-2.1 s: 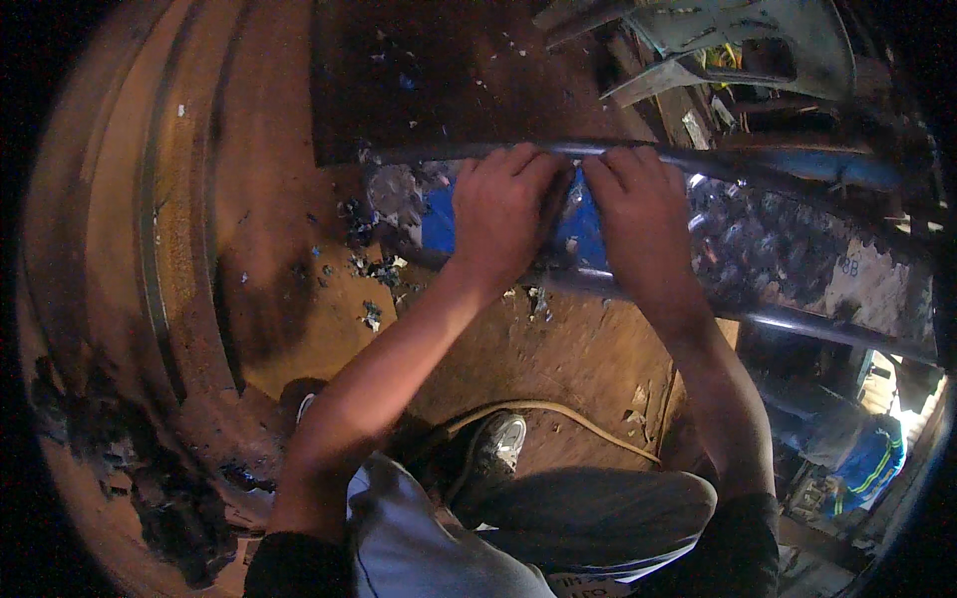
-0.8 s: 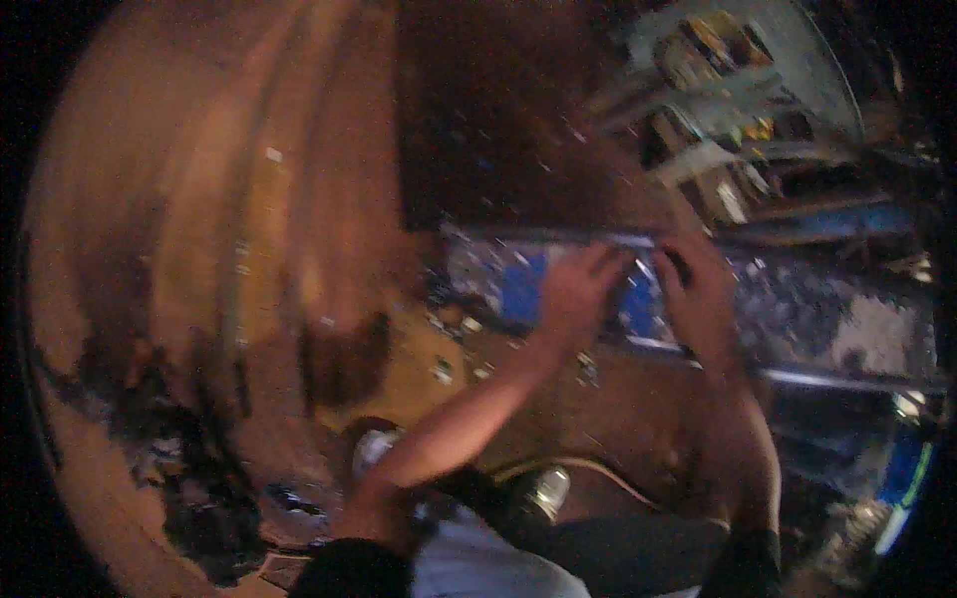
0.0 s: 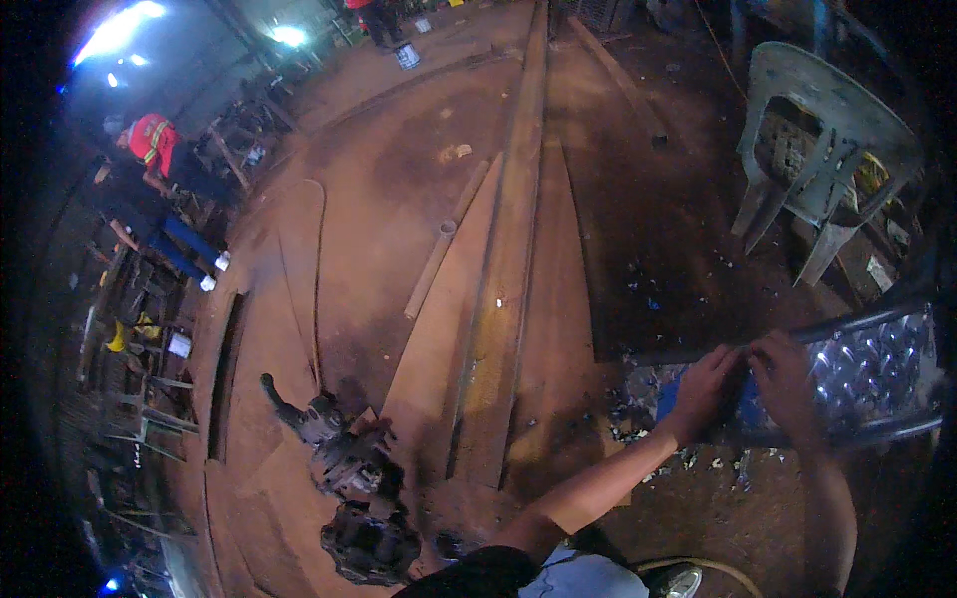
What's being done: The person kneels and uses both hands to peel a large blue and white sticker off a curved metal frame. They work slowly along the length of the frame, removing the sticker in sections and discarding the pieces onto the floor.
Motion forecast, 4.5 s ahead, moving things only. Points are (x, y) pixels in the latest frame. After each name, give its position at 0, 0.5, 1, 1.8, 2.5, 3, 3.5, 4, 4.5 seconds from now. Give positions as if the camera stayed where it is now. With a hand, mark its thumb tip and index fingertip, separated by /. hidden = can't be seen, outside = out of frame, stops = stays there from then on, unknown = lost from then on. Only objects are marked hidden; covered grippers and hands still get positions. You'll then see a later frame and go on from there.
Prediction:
blue and white sticker film: (739, 395) (699, 406) (689, 400) (705, 399) (707, 390) stops
left hand: (731, 378)/(740, 351) (708, 367)/(714, 357) (716, 364)/(714, 355) (726, 360)/(721, 342) (707, 367)/(706, 354) (646, 398)/(646, 389) (616, 438)/(608, 432) (647, 399)/(655, 375) (644, 384)/(652, 375)
right hand: (752, 365)/(754, 351) (747, 401)/(747, 392) (723, 492)/(720, 479) (741, 486)/(739, 470) (755, 482)/(756, 474) (769, 480)/(770, 476) (774, 478)/(777, 477) (771, 481)/(775, 476) (775, 468)/(765, 469)

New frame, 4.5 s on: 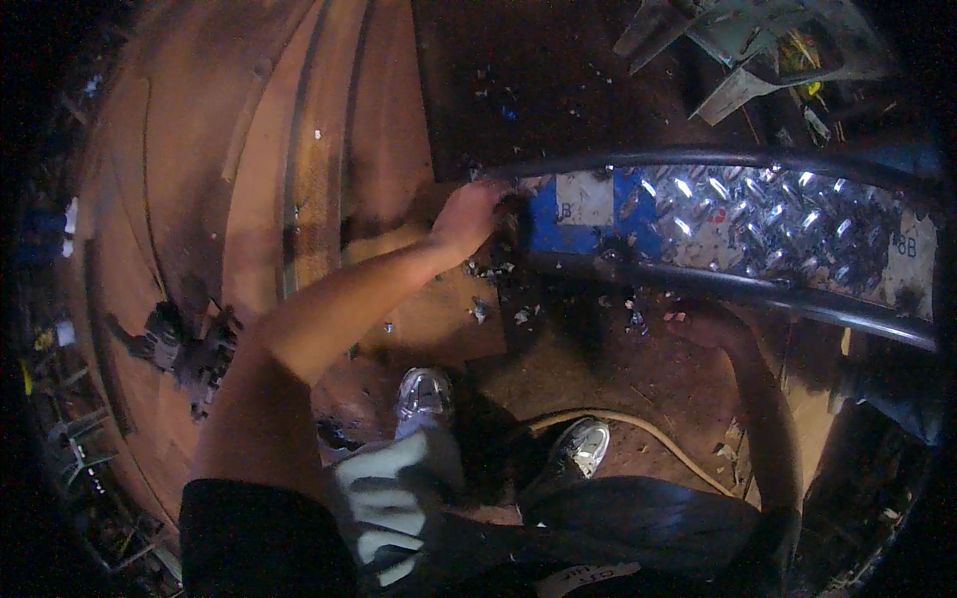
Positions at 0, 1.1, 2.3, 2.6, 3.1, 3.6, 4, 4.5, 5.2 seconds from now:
blue and white sticker film: (580, 212) (579, 224) (588, 228) (584, 224) (580, 223) (581, 223) (564, 220) (565, 230) (575, 230)
left hand: (502, 207)/(511, 195) (513, 211)/(511, 195) (507, 213)/(506, 194) (505, 213)/(503, 191) (509, 214)/(512, 192) (511, 209)/(510, 192) (519, 212)/(512, 204) (523, 211)/(514, 204) (525, 206)/(512, 206)
right hand: (675, 313)/(662, 312) (667, 357)/(665, 349) (669, 354)/(669, 353) (671, 350)/(671, 349) (669, 353)/(670, 351) (652, 354)/(654, 344) (565, 257)/(561, 241) (536, 174)/(523, 162) (537, 179)/(529, 167)

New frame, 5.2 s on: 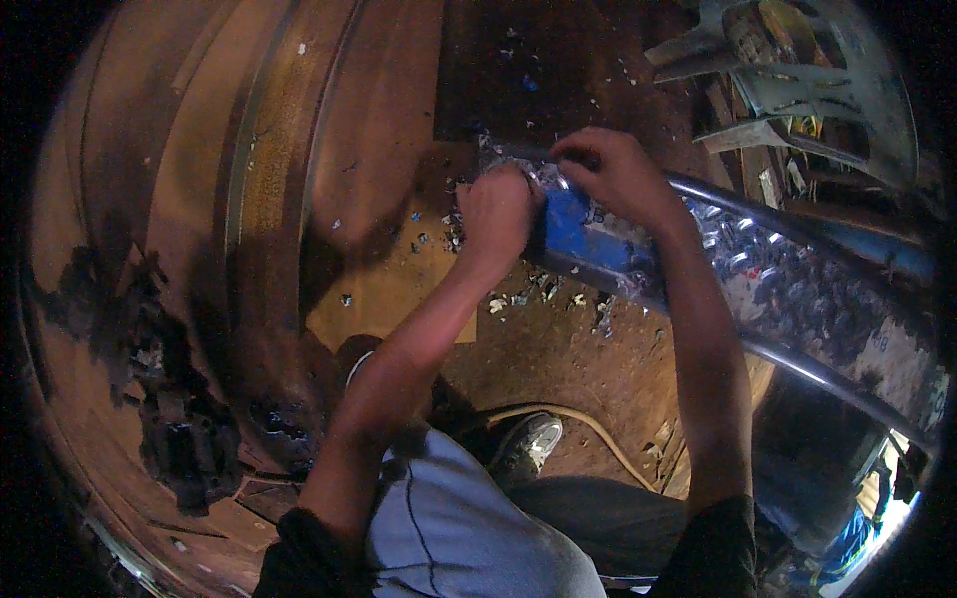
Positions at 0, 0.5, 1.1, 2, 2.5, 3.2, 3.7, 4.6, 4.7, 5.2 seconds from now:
blue and white sticker film: (577, 227) (572, 226) (575, 227) (549, 228) (549, 229) (553, 229) (559, 224) (564, 218) (562, 220) (557, 225)
left hand: (530, 188)/(514, 185) (510, 183)/(502, 175) (529, 189)/(511, 186) (519, 240)/(513, 235) (513, 247)/(509, 237) (515, 242)/(512, 237) (511, 236)/(506, 229) (509, 214)/(506, 204) (515, 200)/(505, 185) (535, 204)/(525, 183)
right hand: (565, 168)/(556, 151) (564, 163)/(556, 145) (559, 165)/(552, 147) (547, 189)/(541, 174) (557, 191)/(546, 176) (557, 192)/(546, 177) (556, 185)/(551, 169) (565, 185)/(556, 170) (563, 188)/(553, 170) (556, 194)/(548, 185)

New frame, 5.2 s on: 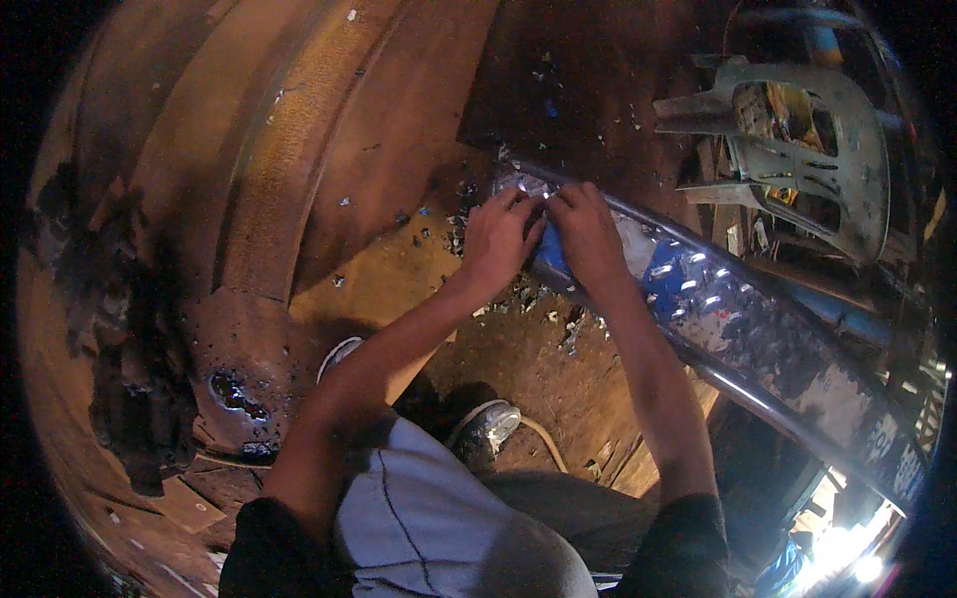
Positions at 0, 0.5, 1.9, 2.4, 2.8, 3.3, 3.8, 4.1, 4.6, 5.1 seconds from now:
left hand: (538, 222)/(533, 201) (540, 230)/(533, 215) (543, 232)/(537, 213) (532, 224)/(526, 205) (505, 224)/(499, 205) (519, 244)/(516, 232) (514, 246)/(510, 229) (522, 250)/(516, 233) (521, 250)/(516, 232) (511, 246)/(501, 228)
right hand: (558, 217)/(553, 208) (563, 201)/(560, 188) (564, 203)/(563, 188) (558, 221)/(551, 204) (563, 209)/(560, 196) (560, 218)/(545, 197) (560, 222)/(548, 202) (564, 217)/(550, 196) (559, 227)/(548, 205) (561, 224)/(546, 203)

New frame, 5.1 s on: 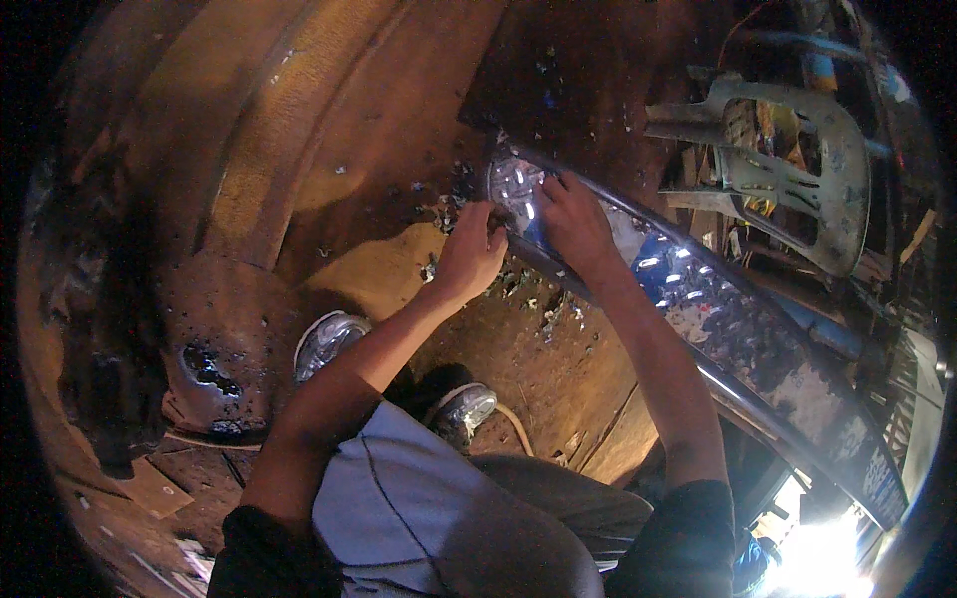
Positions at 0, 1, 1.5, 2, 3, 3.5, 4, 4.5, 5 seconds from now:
blue and white sticker film: (537, 232) (549, 230) (544, 234) (548, 234) (547, 236) (574, 235) (566, 235) stops
left hand: (500, 230)/(492, 211) (500, 232)/(494, 219) (494, 230)/(489, 218) (495, 224)/(490, 212) (490, 217)/(485, 201) (520, 201)/(531, 188) (515, 192)/(520, 180) (524, 199)/(521, 189) (517, 196)/(505, 187)
right hand: (551, 212)/(538, 191) (555, 201)/(547, 185) (544, 202)/(541, 190) (552, 193)/(546, 179) (552, 193)/(542, 179) (604, 182)/(608, 174) (599, 178)/(604, 174) stops

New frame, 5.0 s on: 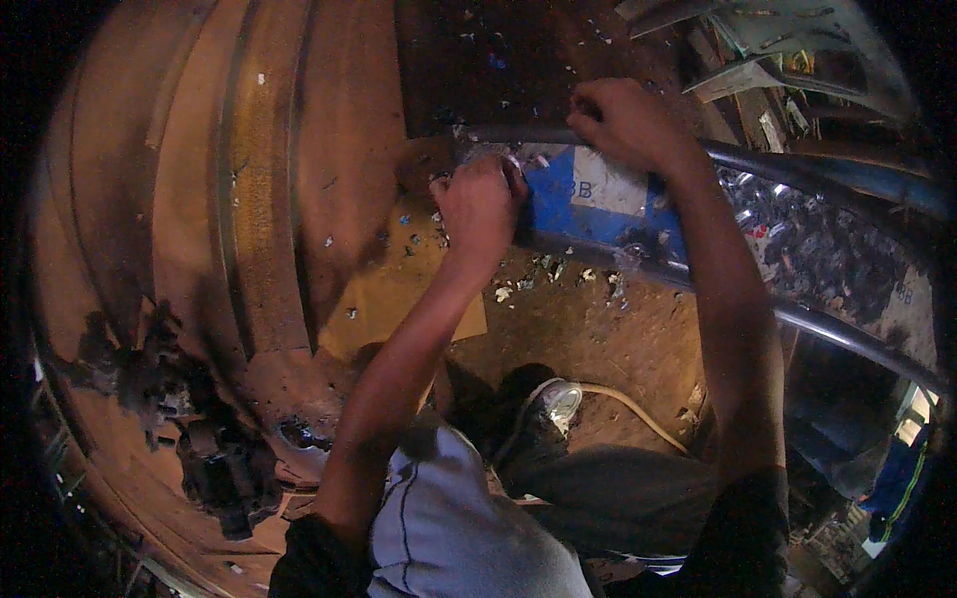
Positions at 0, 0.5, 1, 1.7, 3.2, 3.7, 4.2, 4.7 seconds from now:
left hand: (508, 178)/(493, 174) (513, 181)/(497, 168) (511, 178)/(497, 175) (503, 183)/(495, 168) (513, 196)/(511, 174) (516, 197)/(514, 172) (514, 190)/(508, 172) (514, 181)/(501, 181)

